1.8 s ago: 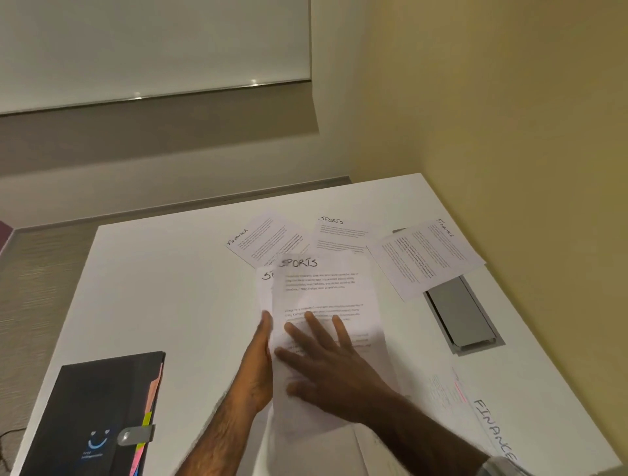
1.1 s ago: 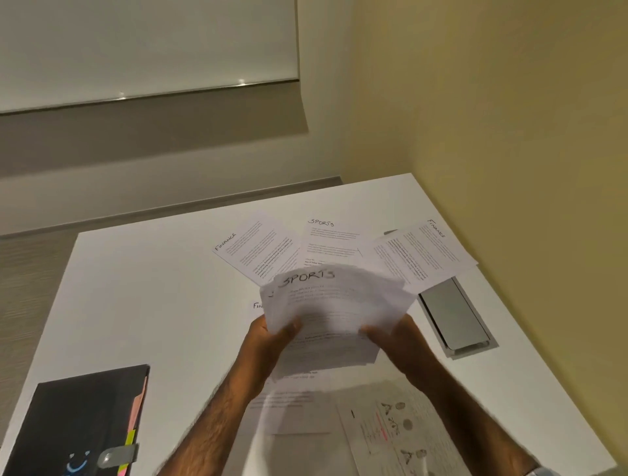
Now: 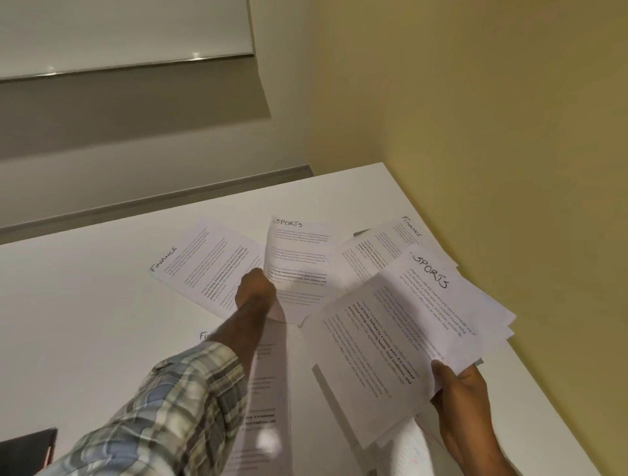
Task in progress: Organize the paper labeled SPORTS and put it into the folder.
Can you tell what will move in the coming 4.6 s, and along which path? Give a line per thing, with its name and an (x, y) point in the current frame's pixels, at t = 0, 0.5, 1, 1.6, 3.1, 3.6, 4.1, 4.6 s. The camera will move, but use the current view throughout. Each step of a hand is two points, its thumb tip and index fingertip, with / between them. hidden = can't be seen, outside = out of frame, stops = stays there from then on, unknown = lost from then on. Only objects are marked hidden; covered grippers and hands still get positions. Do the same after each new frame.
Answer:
stack of SPORTS papers: (402, 343) (400, 355) (310, 459) (276, 462) outside outside outside outside
SPORTS text sheet: (298, 269) (251, 345) hidden hidden hidden outside outside outside
black smiley folder with colored tabs: (25, 455) (25, 455) (25, 455) (25, 455) outside outside outside outside
left hand: (266, 284)/(261, 281) (177, 317)/(186, 312) outside/(192, 459) outside outside outside outside outside
right hand: (434, 365)/(440, 339) (448, 359)/(440, 343) (359, 411)/(343, 387) (334, 448)/(331, 433) outside outside outside outside

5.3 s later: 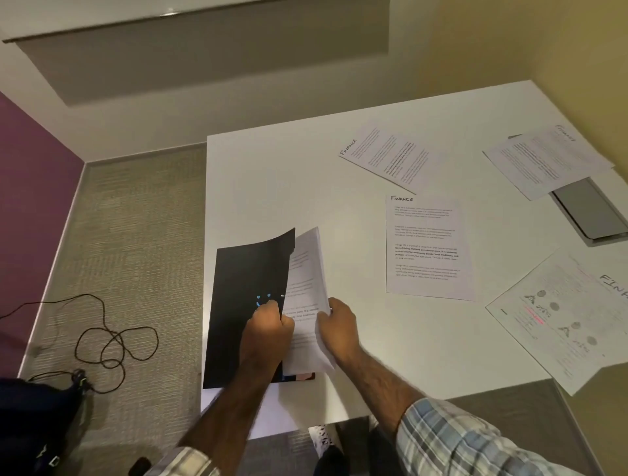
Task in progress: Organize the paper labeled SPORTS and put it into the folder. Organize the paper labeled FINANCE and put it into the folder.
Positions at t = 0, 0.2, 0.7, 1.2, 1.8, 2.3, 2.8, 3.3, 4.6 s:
stack of SPORTS papers: (306, 299) (299, 297) (290, 297) (288, 294) hidden hidden hidden hidden hidden
SPORTS text sheet: (306, 299) (299, 297) (290, 297) (288, 294) hidden hidden hidden hidden hidden
black smiley folder with colored tabs: (251, 309) (251, 309) (254, 306) (256, 305) (261, 313) (280, 294) stops
FINANCE sheet with diagrams: (561, 319) (561, 319) (561, 319) (561, 319) (561, 319) (561, 319) (561, 320) (559, 323) (431, 267)
left hand: (284, 314)/(278, 323) (282, 314)/(276, 322) (286, 308)/(279, 315) (287, 306)/(282, 312) (299, 346)/(289, 339) (385, 331)/(368, 299) (543, 336)/(537, 291) (569, 346)/(566, 295) (425, 252)/(420, 247)
right hand: (322, 309)/(319, 305) (307, 302)/(307, 298) (289, 304)/(289, 303) (286, 307)/(286, 315) (323, 309)/(321, 321) (478, 355)/(472, 360) (625, 327)/outside outside (500, 226)/(509, 240)

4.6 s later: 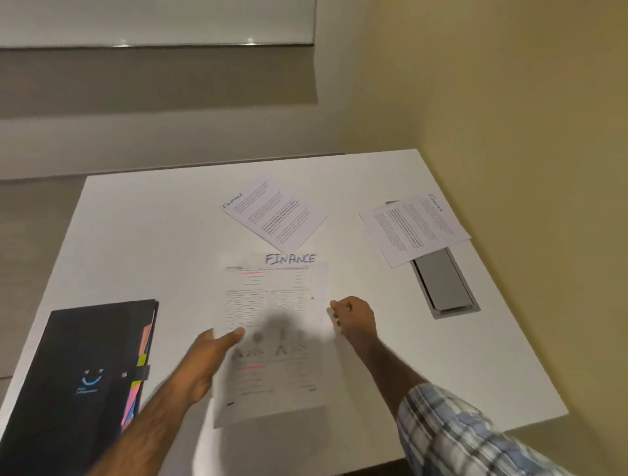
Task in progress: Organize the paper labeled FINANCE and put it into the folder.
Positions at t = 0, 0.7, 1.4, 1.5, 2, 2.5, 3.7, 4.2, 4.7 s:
FINANCE sheet with diagrams: (273, 339) (204, 348) (237, 307) (227, 301) hidden hidden hidden hidden hidden
FINANCE text sheet: (332, 339) (288, 313) (330, 270) (318, 272) (256, 316) (245, 301) (352, 285) (383, 280) (372, 278)
FINANCE text sheet: (274, 215) (274, 215) (274, 215) (274, 215) (274, 215) (274, 215) (274, 215) (286, 243) (294, 262)
left hand: (243, 332)/(246, 323) (171, 345)/(179, 337) (197, 304)/(206, 289) (204, 299)/(215, 286) (210, 289)/(228, 286) (213, 306)/(210, 298) (278, 253)/(272, 266) (291, 291)/(287, 284) (287, 275)/(254, 256)
right hand: (332, 303)/(339, 317) (301, 282)/(313, 273) (373, 236)/(373, 235) (361, 238)/(361, 235) (315, 276)/(310, 279) (283, 298)/(289, 279) (373, 287)/(378, 285) (405, 283)/(405, 276) (399, 285)/(397, 274)

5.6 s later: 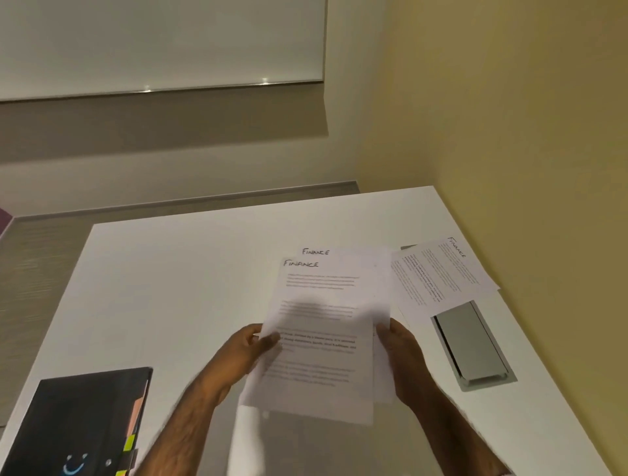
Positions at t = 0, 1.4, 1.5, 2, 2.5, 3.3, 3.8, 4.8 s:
FINANCE text sheet: (316, 339) (302, 371) (301, 371) (292, 372) (291, 365) (245, 396) (258, 424) (284, 418)
FINANCE text sheet: (439, 276) (379, 339) (379, 338) (377, 335) (352, 320) (297, 256) hidden hidden
left hand: (281, 331)/(286, 335) (275, 349)/(278, 347) (273, 352)/(276, 348) (265, 353)/(271, 351) (258, 341)/(263, 337) (205, 413)/(213, 378) (221, 430)/(219, 405) (244, 430)/(243, 419)
right hand: (378, 323)/(365, 329) (387, 377)/(426, 371) (390, 376)/(424, 370) (404, 376)/(421, 375) (379, 380)/(374, 371) (281, 411)/(282, 380) (310, 424)/(310, 398) (334, 422)/(320, 400)

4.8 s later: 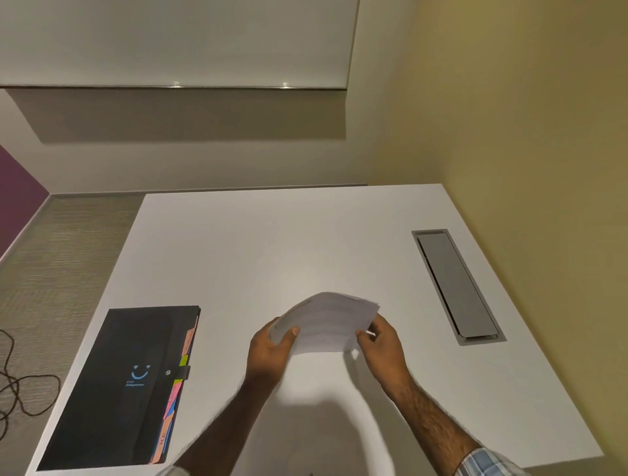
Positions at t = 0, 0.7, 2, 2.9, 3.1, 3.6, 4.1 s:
black smiley folder with colored tabs: (125, 383) (125, 383) (125, 383) (125, 383) (145, 378) (142, 377) (138, 375)
FINANCE text sheet: (325, 324) (320, 337) (245, 401) (237, 403) stops
left hand: (297, 327)/(297, 317) (289, 338)/(295, 334) (154, 389)/(164, 366) (175, 399)/(148, 356) (167, 389)/(154, 352) (158, 404)/(162, 372) (162, 416)/(154, 367)
right hand: (361, 333)/(352, 314) (357, 343)/(352, 334) (276, 420)/(272, 416) (268, 426)/(265, 423) (268, 427)/(265, 422) (261, 429)/(257, 428) (264, 430)/(259, 428)

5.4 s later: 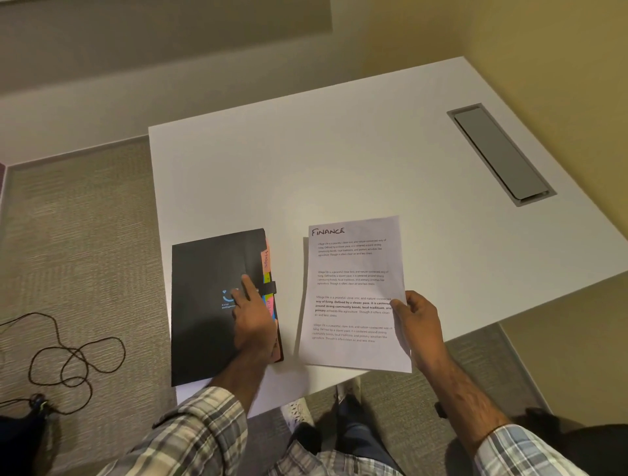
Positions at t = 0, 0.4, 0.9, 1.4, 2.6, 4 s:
black smiley folder with colored tabs: (224, 304) (226, 301) (227, 300) (227, 305) (212, 288) (246, 291)
FINANCE text sheet: (354, 293) (349, 296) (339, 278) (336, 279) (274, 277) hidden
left hand: (265, 315)/(243, 282) (254, 307)/(249, 308) (259, 312)/(257, 295) (263, 323)/(259, 275) (248, 298)/(240, 278) (294, 293)/(277, 266)
right hand: (395, 301)/(388, 301) (389, 303)/(382, 303) (379, 287)/(373, 289) (378, 286)/(371, 286) (304, 270)/(299, 274) (305, 273)/(302, 262)

